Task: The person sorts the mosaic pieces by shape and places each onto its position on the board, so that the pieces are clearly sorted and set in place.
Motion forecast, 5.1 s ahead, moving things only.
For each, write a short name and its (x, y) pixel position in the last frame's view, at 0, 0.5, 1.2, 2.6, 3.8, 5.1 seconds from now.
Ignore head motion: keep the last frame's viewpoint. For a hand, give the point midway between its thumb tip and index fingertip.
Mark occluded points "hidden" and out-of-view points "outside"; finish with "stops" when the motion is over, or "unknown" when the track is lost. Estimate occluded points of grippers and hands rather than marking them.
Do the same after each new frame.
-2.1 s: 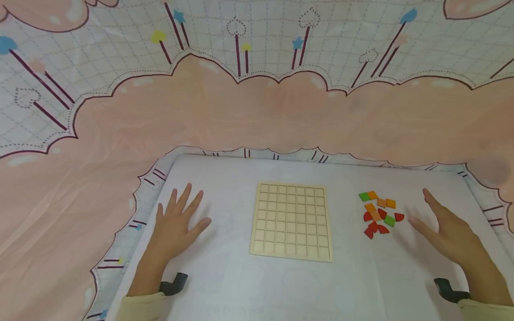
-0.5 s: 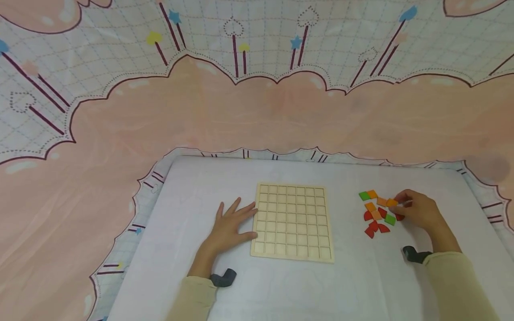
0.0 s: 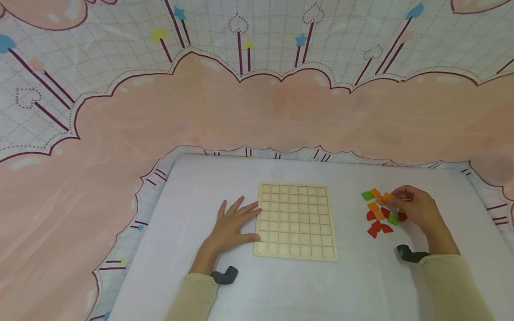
orange square tile: (388, 197) (352, 192) (303, 196) (265, 205) stops
right hand: (382, 196) (348, 191) (300, 195) (263, 203) (263, 205) (358, 201)

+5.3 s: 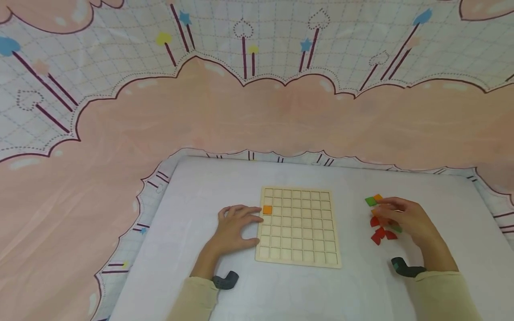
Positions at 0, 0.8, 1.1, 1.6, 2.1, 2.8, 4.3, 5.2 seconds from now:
pale orange square tile: hidden (384, 206) (384, 207) (382, 208) (357, 204) (315, 200) (276, 210) (277, 211)
right hand: (372, 205) (381, 204) (380, 206) (377, 204) (352, 200) (311, 199) (273, 208) (274, 209)

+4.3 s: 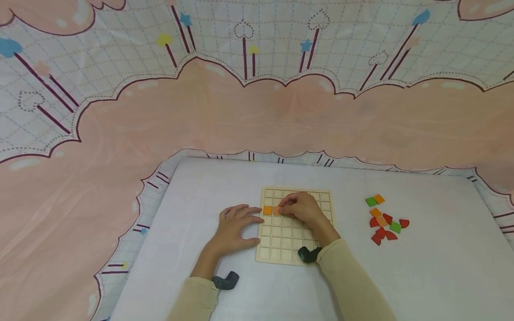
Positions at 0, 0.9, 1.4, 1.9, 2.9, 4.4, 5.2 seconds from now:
orange square tile: (378, 199) (378, 199) (378, 199) (378, 199) hidden (376, 200) (362, 200)
right hand: (274, 208) (274, 209) (275, 209) (290, 205) (368, 192) (371, 202) (355, 197)

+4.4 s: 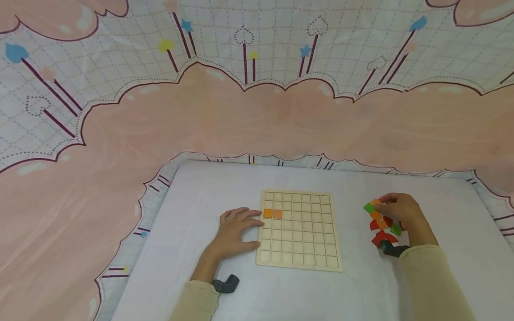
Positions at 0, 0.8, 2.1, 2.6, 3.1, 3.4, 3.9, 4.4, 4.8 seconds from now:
orange square tile: (376, 203) (362, 203) (302, 207) (290, 210) (287, 213) stops
right hand: (372, 205) (356, 200) (299, 205) (287, 207) (285, 211) stops

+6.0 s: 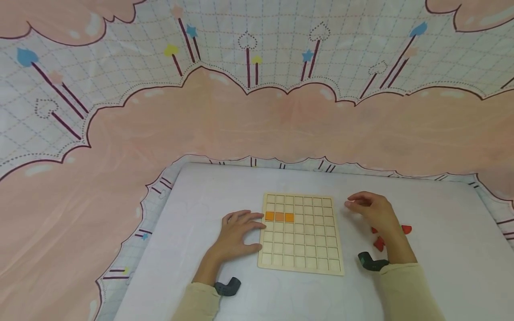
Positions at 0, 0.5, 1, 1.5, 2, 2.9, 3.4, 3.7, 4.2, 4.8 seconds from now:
green square tile: (369, 213) (369, 213) (368, 212) (369, 211) (363, 207) (317, 211) (301, 215) stops
right hand: (341, 201) (362, 204) (361, 211) (362, 213) (358, 206) (313, 209) (298, 211) (296, 213) stops

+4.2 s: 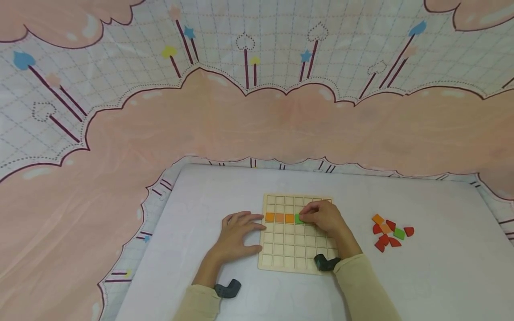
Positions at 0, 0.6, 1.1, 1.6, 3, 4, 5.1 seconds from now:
orange square tile: hidden hidden hidden hidden hidden (377, 218) (348, 214)
right hand: (295, 216) (295, 216) (295, 216) (296, 218) (364, 211) (373, 220) (341, 211)

